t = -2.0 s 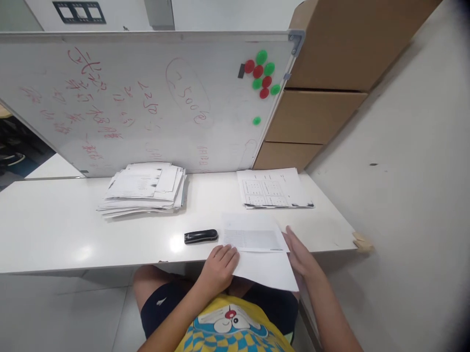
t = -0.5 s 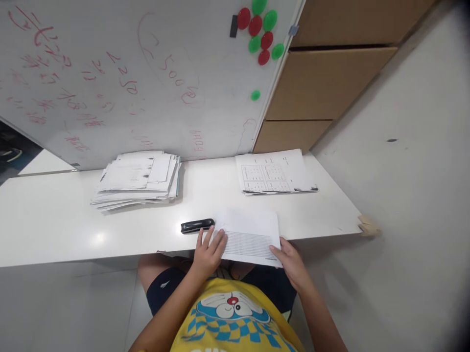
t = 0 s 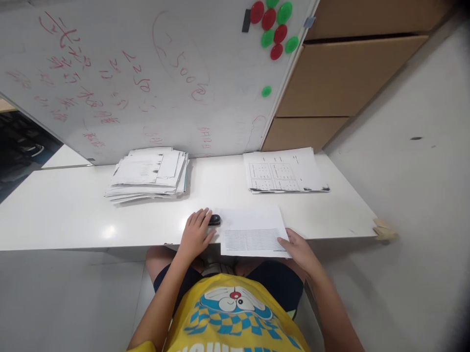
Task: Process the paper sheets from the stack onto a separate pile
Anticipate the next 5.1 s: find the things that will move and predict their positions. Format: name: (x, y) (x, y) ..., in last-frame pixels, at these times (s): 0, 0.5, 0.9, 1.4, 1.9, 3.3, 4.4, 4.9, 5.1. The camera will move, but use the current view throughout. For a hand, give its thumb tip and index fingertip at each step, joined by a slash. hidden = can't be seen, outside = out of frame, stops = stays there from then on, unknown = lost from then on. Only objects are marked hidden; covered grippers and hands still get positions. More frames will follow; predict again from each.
paper sheets with gray printed block: (253, 232) (249, 232) (250, 233) (252, 233) (263, 229) (244, 229) (277, 167) stops
left hand: (212, 231)/(214, 215) (210, 222)/(210, 212) (210, 221)/(210, 212) (210, 222)/(210, 211) (210, 222)/(210, 211) (210, 222)/(211, 212) (204, 222)/(207, 210) (160, 174)/(154, 164) (159, 180)/(154, 170)
right hand: (277, 236)/(272, 231) (270, 234)/(267, 230) (274, 238)/(269, 233) (279, 239)/(274, 234) (289, 236)/(285, 230) (268, 234)/(264, 228) (301, 174)/(298, 171) (308, 182)/(312, 172) (296, 197)/(296, 189)

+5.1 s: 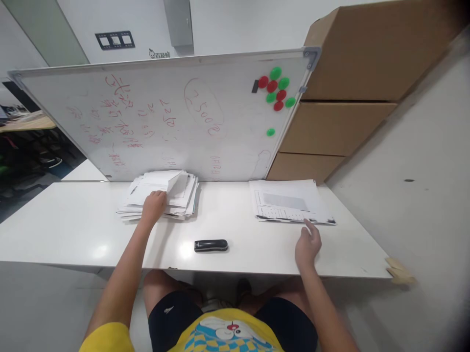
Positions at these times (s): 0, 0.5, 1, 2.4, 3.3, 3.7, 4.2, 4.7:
paper sheets with black edge marks: (156, 187) (222, 233) (262, 256) (260, 258) (256, 255) (266, 254) (286, 198) (290, 197)
left hand: (175, 197)/(171, 188) (224, 252)/(233, 248) (276, 301)/(289, 273) (222, 243)/(223, 235) (221, 244)/(226, 235) (219, 244)/(224, 232) (208, 237)/(213, 226) (181, 198)/(178, 189)
right hand: (306, 226)/(305, 218) (256, 231)/(245, 227) (293, 262)/(278, 256) (280, 258)/(272, 251) (275, 257)/(268, 251) (285, 247)/(280, 243) (300, 196)/(314, 186) (298, 250)/(314, 240)

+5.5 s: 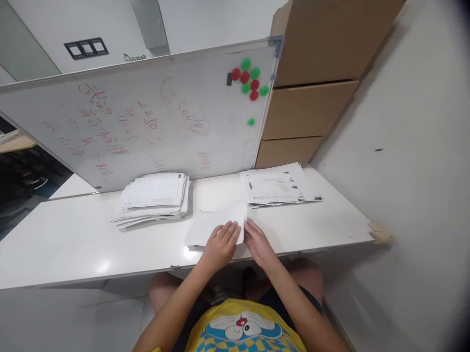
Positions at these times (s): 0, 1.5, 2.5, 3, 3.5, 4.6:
mostly blank white paper sheets: (215, 227) (241, 224) (243, 234) (257, 238) (282, 235) (271, 231)
paper sheet with printed text lines: hidden (212, 214) (219, 204) (159, 189) stops
left hand: (232, 241)/(243, 227) (190, 222)/(191, 225) (198, 205)/(198, 212) (138, 175)/(133, 180) (263, 257)/(272, 241) (243, 235)/(243, 230)
right hand: (244, 223)/(239, 220) (253, 222)/(252, 217) (266, 227)/(267, 216) (283, 259)/(270, 240) (302, 249)/(309, 242) (293, 234)/(289, 228)

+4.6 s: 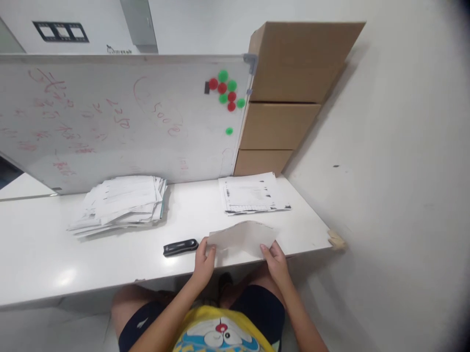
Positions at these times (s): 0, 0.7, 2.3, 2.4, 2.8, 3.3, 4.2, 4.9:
mostly blank white paper sheets: (240, 242) (230, 256) (246, 196) (246, 193) (250, 193) stops
paper sheet with printed text lines: (126, 198) (126, 198) (126, 198) (126, 198) (126, 198) (127, 193) (205, 241) (227, 254)
paper sheet with handwritten note: hidden hidden hidden hidden hidden hidden (121, 195) (158, 199)
left hand: (213, 246)/(214, 240) (184, 252)/(187, 242) (182, 247)/(188, 233) (181, 247)/(188, 234) (166, 239)/(172, 229) (132, 205)/(137, 209) (144, 203)/(145, 198) (183, 228)/(184, 229)
right hand: (261, 245)/(258, 238) (249, 255)/(246, 249) (268, 199)/(264, 195) (266, 194)/(263, 189) (262, 216)/(280, 207) (254, 254)/(265, 244) (229, 251)/(232, 237) (256, 265)/(253, 253)

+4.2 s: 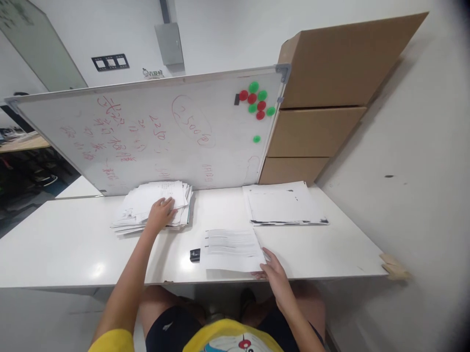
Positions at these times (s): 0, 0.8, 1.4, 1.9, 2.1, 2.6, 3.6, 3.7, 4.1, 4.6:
black stapler: (197, 255) (197, 255) (197, 255) (197, 255) (197, 255) (197, 255) (210, 250) stops
paper sheet with printed text lines: (233, 249) (257, 265) hidden hidden hidden hidden hidden hidden hidden hidden
paper sheet with handwritten note: (156, 198) (192, 204) (294, 262) (299, 264) (282, 252) (284, 267) (255, 262) (251, 263) stops
left hand: (175, 207)/(176, 203) (214, 234)/(214, 235) (271, 268)/(265, 246) (254, 247)/(253, 236) (245, 244)/(243, 233) (244, 255)/(245, 255) (216, 254)/(214, 248) (216, 254)/(215, 247) (220, 257)/(219, 244) (217, 255)/(218, 245)
right hand: (260, 263)/(261, 248) (291, 282)/(287, 269) (314, 275)/(310, 268) (313, 265)/(313, 256) (306, 258)/(308, 250) (304, 265)/(306, 264) (278, 263)/(277, 259) (276, 263)/(275, 259) stops

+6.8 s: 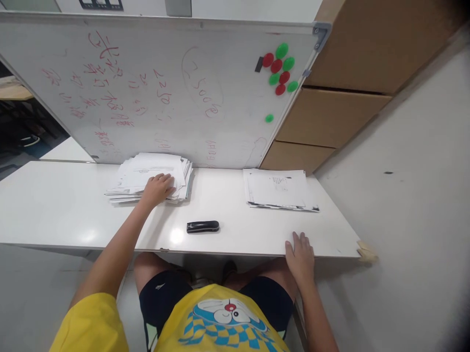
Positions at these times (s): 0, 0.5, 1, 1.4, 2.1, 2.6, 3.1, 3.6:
paper sheets with text and round stamp: (151, 172) (152, 171) (151, 172) (150, 170) (267, 231) (268, 244) (288, 235) (254, 241)
left hand: (172, 187)/(174, 181) (172, 185)/(174, 181) (171, 186)/(176, 182) (166, 181)/(171, 180) (226, 232)/(215, 209) (237, 244)/(241, 238) (238, 246)/(243, 245) (212, 227)/(213, 219)
right hand: (288, 242)/(293, 233) (288, 242)/(293, 232) (288, 242)/(293, 232) (289, 241)/(293, 233) (287, 228)/(282, 225) (290, 243)/(295, 234) (309, 247)/(311, 241) (272, 241)/(271, 236)

